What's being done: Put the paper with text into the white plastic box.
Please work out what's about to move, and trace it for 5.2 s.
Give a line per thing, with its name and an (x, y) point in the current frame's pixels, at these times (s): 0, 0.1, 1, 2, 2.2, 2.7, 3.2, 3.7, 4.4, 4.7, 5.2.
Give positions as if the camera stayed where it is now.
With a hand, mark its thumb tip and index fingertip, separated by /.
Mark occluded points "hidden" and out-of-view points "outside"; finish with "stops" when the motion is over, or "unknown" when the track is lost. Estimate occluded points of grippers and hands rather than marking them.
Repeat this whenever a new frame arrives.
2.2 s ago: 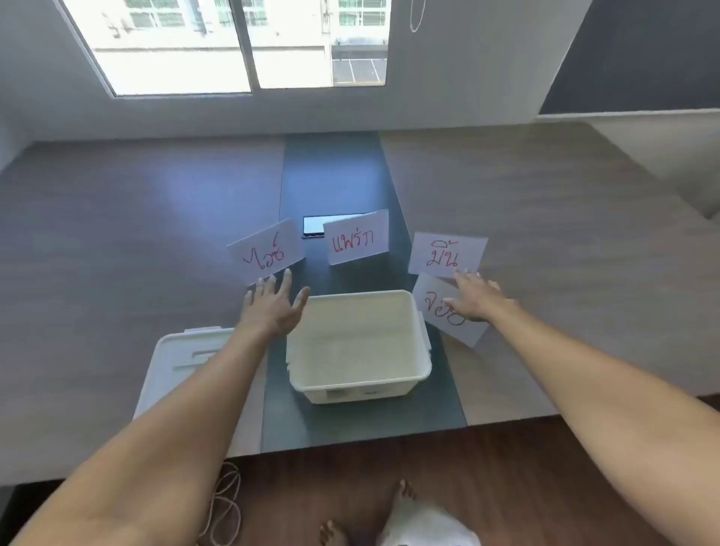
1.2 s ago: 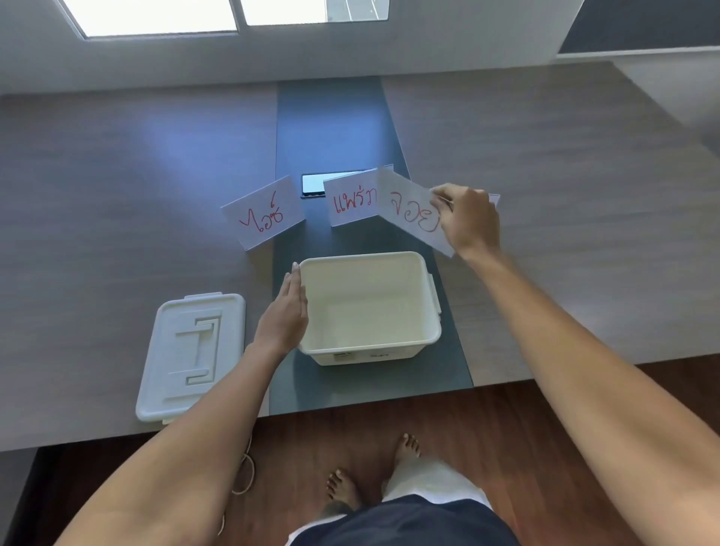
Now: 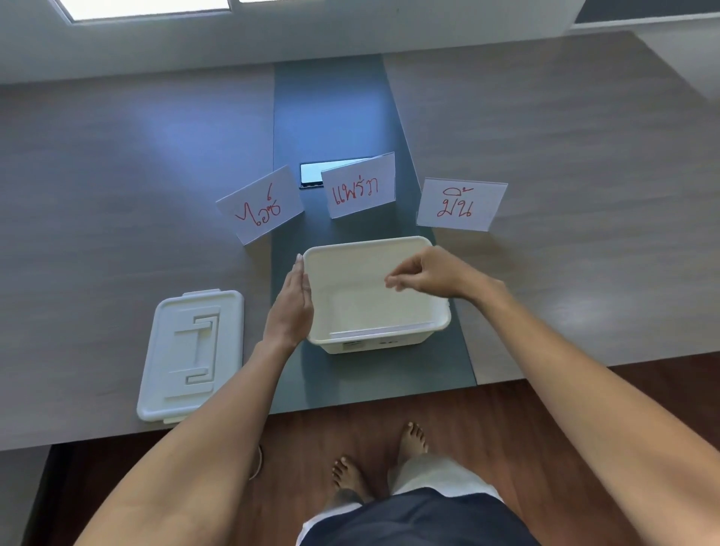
white paper card with red text มิ้น: (460, 205) (460, 205) (465, 195) (408, 223) (400, 263) (390, 318) stops
white paper card with red text แพรวา: (359, 186) (359, 186) (359, 186) (359, 186) (359, 186) (359, 186) (359, 186) (359, 186) (366, 189) (372, 183) (381, 235)
left hand: (306, 275)/(301, 255) (307, 275)/(302, 253) (318, 269)/(311, 247) stops
right hand: (390, 281)/(388, 281) (395, 251)/(392, 250) (479, 189)/(477, 190) (428, 210)/(421, 206) (421, 250)/(412, 245) (415, 305)/(403, 305) (382, 183)/(375, 175) (367, 178)/(361, 153) (387, 170)/(375, 169) (393, 161)/(388, 159) (407, 218)/(398, 212)

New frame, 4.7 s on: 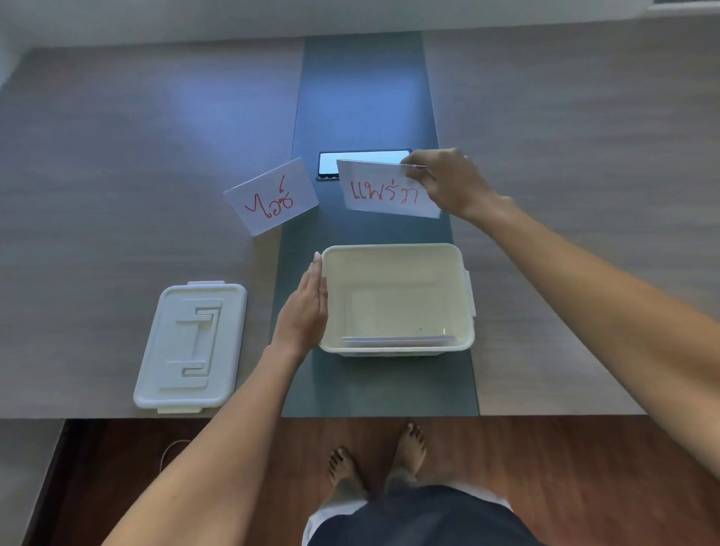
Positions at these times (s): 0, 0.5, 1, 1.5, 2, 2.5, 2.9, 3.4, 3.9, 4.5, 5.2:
white paper card with red text แพรวา: (388, 189) (389, 254) (388, 332) stops
white paper card with red text ไอซ์: (271, 197) (271, 197) (271, 197) (271, 197) (271, 197) (271, 197) (271, 197) (282, 202) (336, 188) (373, 241) (379, 328)
left hand: (324, 277)/(320, 253) (324, 278)/(320, 254) (323, 280)/(318, 256) (316, 283)/(310, 260) (306, 286)/(300, 260) (304, 290)/(299, 261) (309, 284)/(300, 259) stops
right hand: (413, 168)/(408, 164) (420, 239)/(411, 229) (417, 320)/(401, 316) (408, 314)/(399, 311) (381, 219)/(371, 203) (310, 186)/(304, 168) (282, 179)/(271, 155) (313, 176)/(304, 182) (364, 172)/(361, 178) (411, 222)/(400, 215) (412, 310)/(398, 311)

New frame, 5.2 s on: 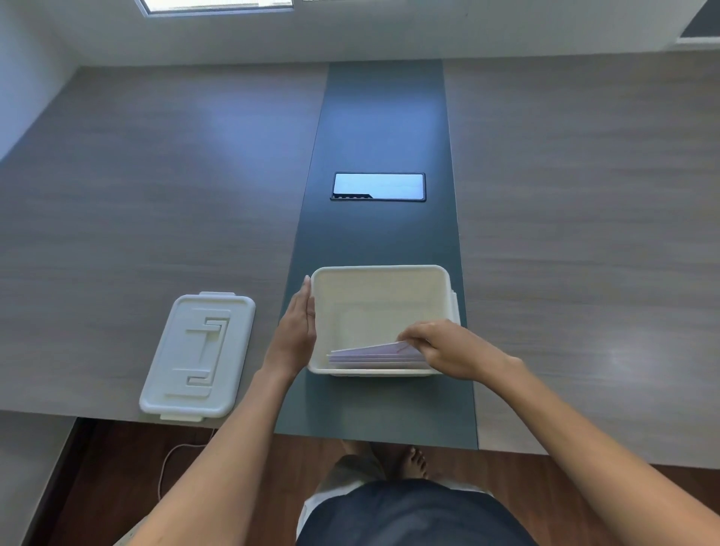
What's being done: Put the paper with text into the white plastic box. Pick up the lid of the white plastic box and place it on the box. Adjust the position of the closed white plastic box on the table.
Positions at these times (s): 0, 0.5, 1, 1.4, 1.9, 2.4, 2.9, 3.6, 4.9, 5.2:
white plastic lid with handle: (199, 355) (199, 355) (199, 355) (199, 355) (194, 358) (200, 361) (197, 346) (283, 248) (382, 315) (384, 317)
left hand: (312, 299)/(309, 277) (312, 299)/(301, 277) (204, 331)/(182, 314) (147, 377)/(123, 372) (159, 406)/(147, 405) (162, 412)/(156, 410) (144, 394)/(155, 398) (217, 272)/(212, 269) (317, 306)/(306, 290) (318, 303)/(310, 288)
right hand: (412, 336)/(399, 336) (388, 289)/(379, 277) (300, 269)/(294, 250) (217, 295)/(221, 283) (213, 318)/(215, 297) (214, 319)/(226, 294) (211, 298)/(235, 306) (336, 216)/(354, 223) (442, 306)/(461, 318) (441, 311)/(458, 324)

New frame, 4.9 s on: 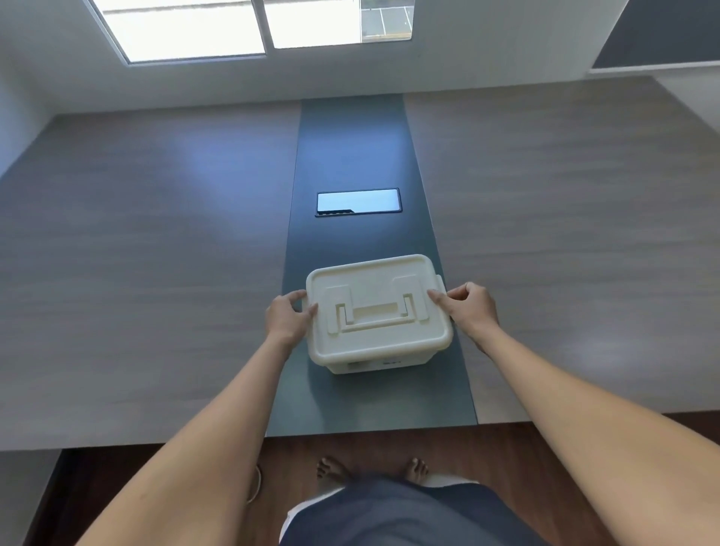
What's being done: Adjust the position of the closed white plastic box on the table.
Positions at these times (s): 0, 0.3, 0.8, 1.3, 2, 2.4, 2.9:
white plastic lid with handle: (377, 307) (378, 309) (358, 291) (362, 282) (363, 275) stops
white plastic box: (379, 332) (379, 332) (360, 316) (363, 307) (365, 300) stops
left hand: (317, 304)/(305, 291) (318, 301)/(308, 289) (297, 282)/(301, 298) (303, 275)/(299, 285) (307, 264)/(303, 272) (293, 306)/(290, 304) (337, 369)/(308, 339)
right hand: (429, 290)/(447, 301) (429, 296)/(445, 306) (409, 280)/(425, 288) (409, 269)/(418, 281) (418, 261)/(422, 264) (445, 302)/(451, 299) (414, 362)/(433, 334)

